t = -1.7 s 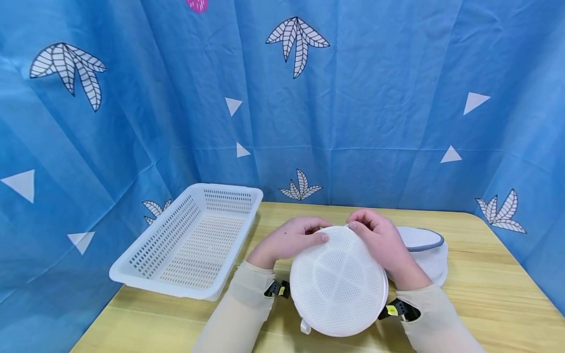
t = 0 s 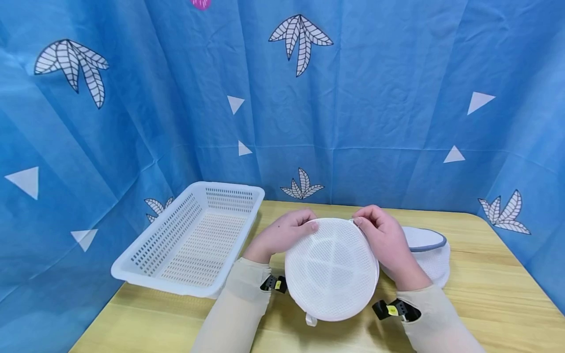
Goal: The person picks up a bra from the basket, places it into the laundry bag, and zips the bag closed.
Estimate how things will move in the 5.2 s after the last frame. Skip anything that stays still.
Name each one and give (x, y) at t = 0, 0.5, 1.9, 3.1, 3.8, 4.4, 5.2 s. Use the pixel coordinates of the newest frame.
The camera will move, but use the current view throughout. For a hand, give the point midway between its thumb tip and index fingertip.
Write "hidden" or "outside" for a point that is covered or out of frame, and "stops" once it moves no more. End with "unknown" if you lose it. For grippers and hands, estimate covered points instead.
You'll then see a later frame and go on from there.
round white mesh laundry bag: (332, 269) (334, 273) (334, 291) (339, 280) (334, 288) (331, 287) (341, 276)
left hand: (315, 229) (316, 234) (332, 245) (330, 233) (334, 241) (328, 238) (331, 227)
right hand: (351, 217) (352, 219) (338, 232) (351, 220) (341, 226) (341, 228) (354, 217)

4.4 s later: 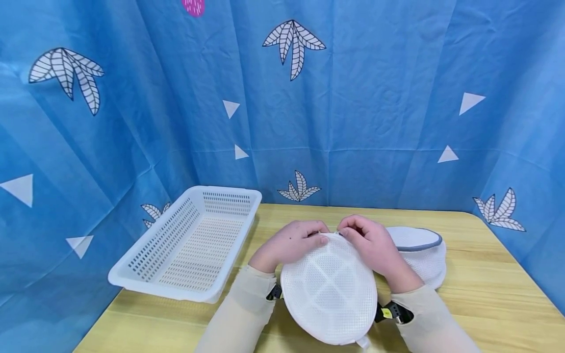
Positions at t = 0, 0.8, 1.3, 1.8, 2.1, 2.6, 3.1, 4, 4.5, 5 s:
round white mesh laundry bag: (329, 288) (338, 278) (334, 289) (334, 291) (334, 292) (332, 286) (332, 270) (337, 291) stops
left hand: (325, 240) (328, 229) (328, 243) (329, 243) (330, 243) (325, 237) (320, 226) (332, 243) stops
right hand: (338, 229) (350, 218) (340, 227) (334, 234) (335, 235) (340, 231) (350, 220) (337, 231) stops

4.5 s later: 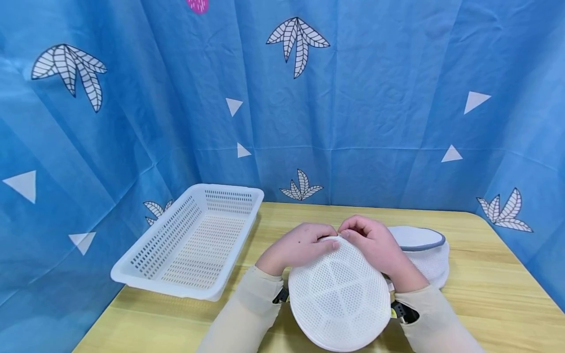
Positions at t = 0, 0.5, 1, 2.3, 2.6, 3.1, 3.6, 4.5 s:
round white mesh laundry bag: (339, 293) (336, 292) (328, 269) (337, 291) (336, 291) (325, 268) (334, 272) (320, 233)
left hand: (334, 246) (332, 243) (316, 226) (337, 243) (334, 240) (315, 222) (318, 226) (292, 198)
right hand: (338, 233) (338, 233) (352, 221) (340, 230) (340, 231) (351, 223) (354, 220) (351, 214)

